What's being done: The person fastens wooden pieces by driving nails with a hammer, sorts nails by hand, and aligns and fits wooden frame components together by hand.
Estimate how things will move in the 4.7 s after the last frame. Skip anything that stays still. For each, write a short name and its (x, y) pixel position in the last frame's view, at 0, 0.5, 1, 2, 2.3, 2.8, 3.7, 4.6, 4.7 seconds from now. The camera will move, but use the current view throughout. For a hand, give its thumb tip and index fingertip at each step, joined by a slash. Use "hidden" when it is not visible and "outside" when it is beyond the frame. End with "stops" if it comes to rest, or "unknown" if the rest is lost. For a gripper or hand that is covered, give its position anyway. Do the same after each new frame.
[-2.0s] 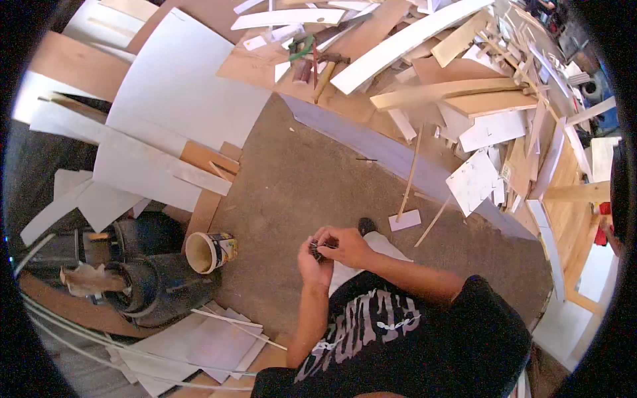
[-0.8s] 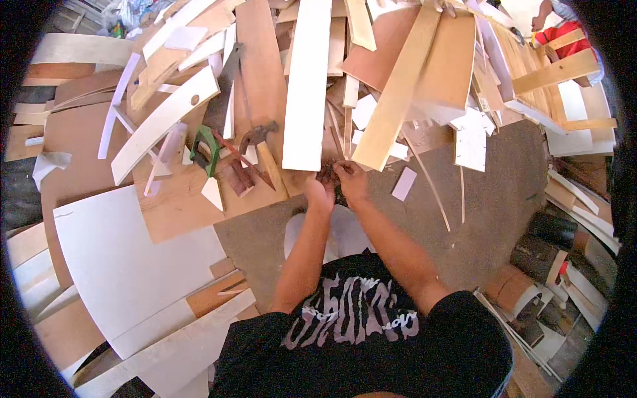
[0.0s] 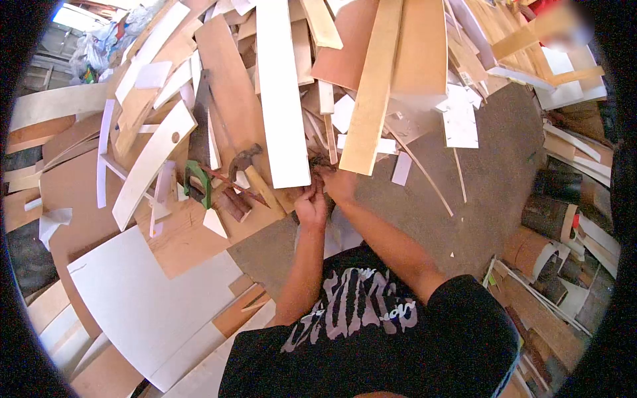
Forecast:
single metal nail: hidden hidden hidden hidden hidden hidden hidden (251, 262) (230, 275)
left hand: (316, 189)/(308, 174) (308, 190)/(298, 179) (285, 246)/(286, 235) (290, 238)/(297, 230) (316, 196)/(315, 186) (316, 188)/(316, 180) (311, 193)/(314, 189) (251, 274)/(246, 261) (234, 286)/(229, 275)
right hand: (320, 166)/(337, 156) (324, 164)/(334, 159) (307, 224)/(313, 212) (329, 216)/(336, 208) (328, 180)/(332, 172) (331, 153)/(345, 152) (325, 167)/(334, 161) (254, 263)/(256, 260) (233, 279)/(235, 274)

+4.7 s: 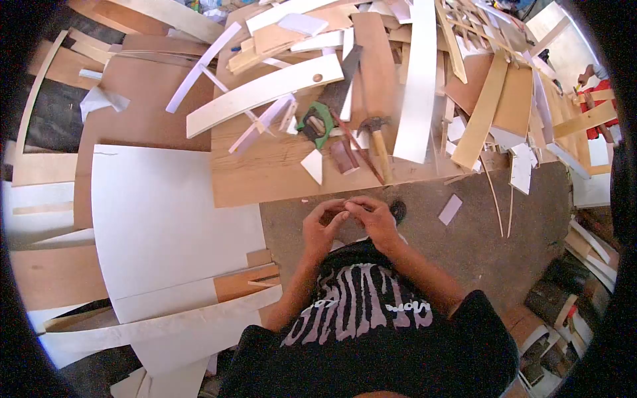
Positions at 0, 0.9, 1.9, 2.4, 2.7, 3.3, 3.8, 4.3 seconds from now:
claw hammer with wooden handle: (379, 141) (378, 138) (329, 135) (325, 132) (324, 125) (317, 125) (289, 118) (295, 115)
single metal nail: (345, 203) (260, 189) (246, 123) (250, 121) (249, 121) (251, 117) (250, 117) (255, 123)
left hand: (345, 214)/(343, 203) (254, 187)/(256, 183) (243, 121)/(246, 117) (249, 122)/(248, 117) (251, 123)/(248, 116) (251, 122)/(247, 116) (250, 121)/(247, 116) (255, 128)/(252, 123)
right hand: (349, 206)/(348, 205) (366, 147)/(378, 133) (301, 127)/(313, 124) (302, 121)/(310, 120) (302, 112)/(310, 111) (296, 113)/(305, 111) (262, 113)/(268, 113) (268, 108)/(274, 110)

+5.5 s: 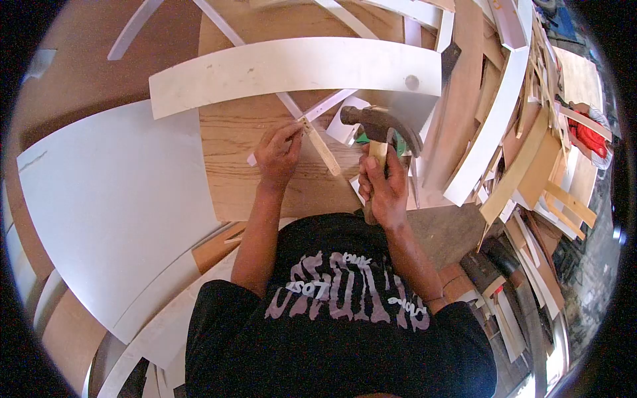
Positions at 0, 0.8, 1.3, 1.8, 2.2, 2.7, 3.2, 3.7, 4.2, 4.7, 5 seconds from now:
claw hammer with wooden handle: (378, 145) (343, 155) (330, 154) (331, 156) (332, 152) (339, 153) (354, 144) (342, 138) (345, 134) (329, 131) (310, 97)
left hand: (298, 133)/(296, 127) (299, 131)/(296, 124) (302, 133)/(298, 126) (303, 134)/(298, 126) (302, 131)/(299, 122) (301, 133)/(297, 126) (315, 145)/(317, 143) (302, 128)/(328, 123) (306, 123)/(332, 116) (307, 121)/(331, 109) (306, 125)/(329, 116)
right hand: (371, 157)/(365, 148) (333, 169)/(351, 146) (324, 173)/(338, 152) (328, 173)/(332, 157) (329, 169)/(332, 148) (331, 171)/(338, 148) (349, 165)/(354, 145) (338, 156)/(344, 137) (344, 153)/(344, 142) (319, 147)/(326, 128) (306, 115)/(308, 104)

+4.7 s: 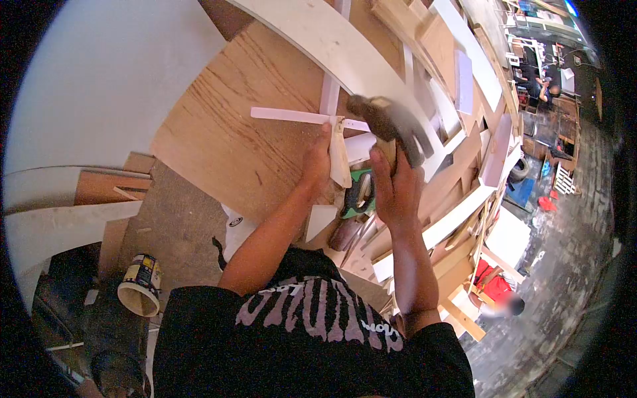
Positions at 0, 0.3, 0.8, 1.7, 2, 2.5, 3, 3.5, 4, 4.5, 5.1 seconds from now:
claw hammer with wooden handle: (386, 144) (372, 108) (369, 117) (389, 150) (426, 154) (391, 152) (382, 156) (383, 157) (394, 167) (396, 159) (374, 137)
right hand: (370, 150)/(377, 140) (352, 117)/(360, 112) (347, 122)/(352, 118) (371, 158)/(378, 154) (394, 163)/(393, 169) (370, 155)/(375, 159) (364, 162)/(367, 149) (358, 159)/(365, 149) (362, 161)/(363, 163) (370, 151)/(370, 143) (360, 152)/(373, 152)

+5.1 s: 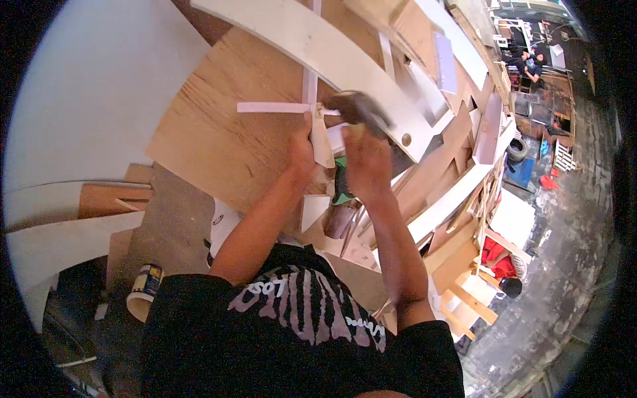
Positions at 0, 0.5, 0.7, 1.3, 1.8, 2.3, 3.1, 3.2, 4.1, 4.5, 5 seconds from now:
claw hammer with wooden handle: (359, 125) (363, 205) (351, 219) (371, 218) (380, 205) (384, 222) stops
left hand: (307, 114)/(328, 122) (299, 131)/(310, 134) (293, 143)/(298, 144) (350, 215)/(347, 216) (299, 202)/(298, 200) (231, 164)/(231, 159) (329, 228)/(327, 222) (359, 257)/(357, 251) (368, 277)/(368, 272) (365, 275)/(365, 269) (355, 268)/(353, 262)
right hand: (339, 136)/(353, 136) (366, 220)/(359, 227) (354, 234)/(351, 228) (373, 234)/(387, 226) (382, 220)/(394, 209) (260, 177)/(263, 167) (349, 247)/(354, 241) (369, 270)/(373, 267) (379, 266)/(384, 260) (374, 258)/(378, 254) (383, 266)/(382, 264)

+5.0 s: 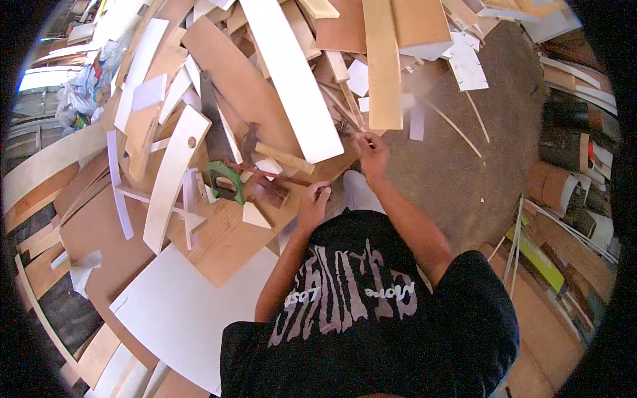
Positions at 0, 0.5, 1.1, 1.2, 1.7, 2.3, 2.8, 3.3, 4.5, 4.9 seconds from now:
claw hammer with wooden handle: (273, 152) (273, 152) (273, 152) (273, 152) (273, 152) (273, 152) (273, 152) (261, 146) (209, 182) (204, 189)
single metal nail: hidden hidden hidden hidden hidden (336, 163) (228, 223) (179, 245) (177, 215) (177, 214)
left hand: (327, 189)/(326, 183) (320, 191)/(322, 184) (343, 159)/(344, 155) (342, 160)/(344, 155) (334, 168)/(336, 162) (311, 191)/(311, 184) (227, 237)/(228, 233) (179, 245)/(179, 243) (178, 218)/(175, 215) (179, 218)/(175, 214)
right hand: (357, 138)/(357, 136) (353, 135)/(356, 132) (356, 132)/(359, 130) (356, 132)/(358, 127) (349, 140)/(358, 133) (342, 164)/(341, 168) (232, 228)/(237, 219) (260, 162)/(259, 148) (193, 190)/(198, 183) (189, 197)/(190, 181)

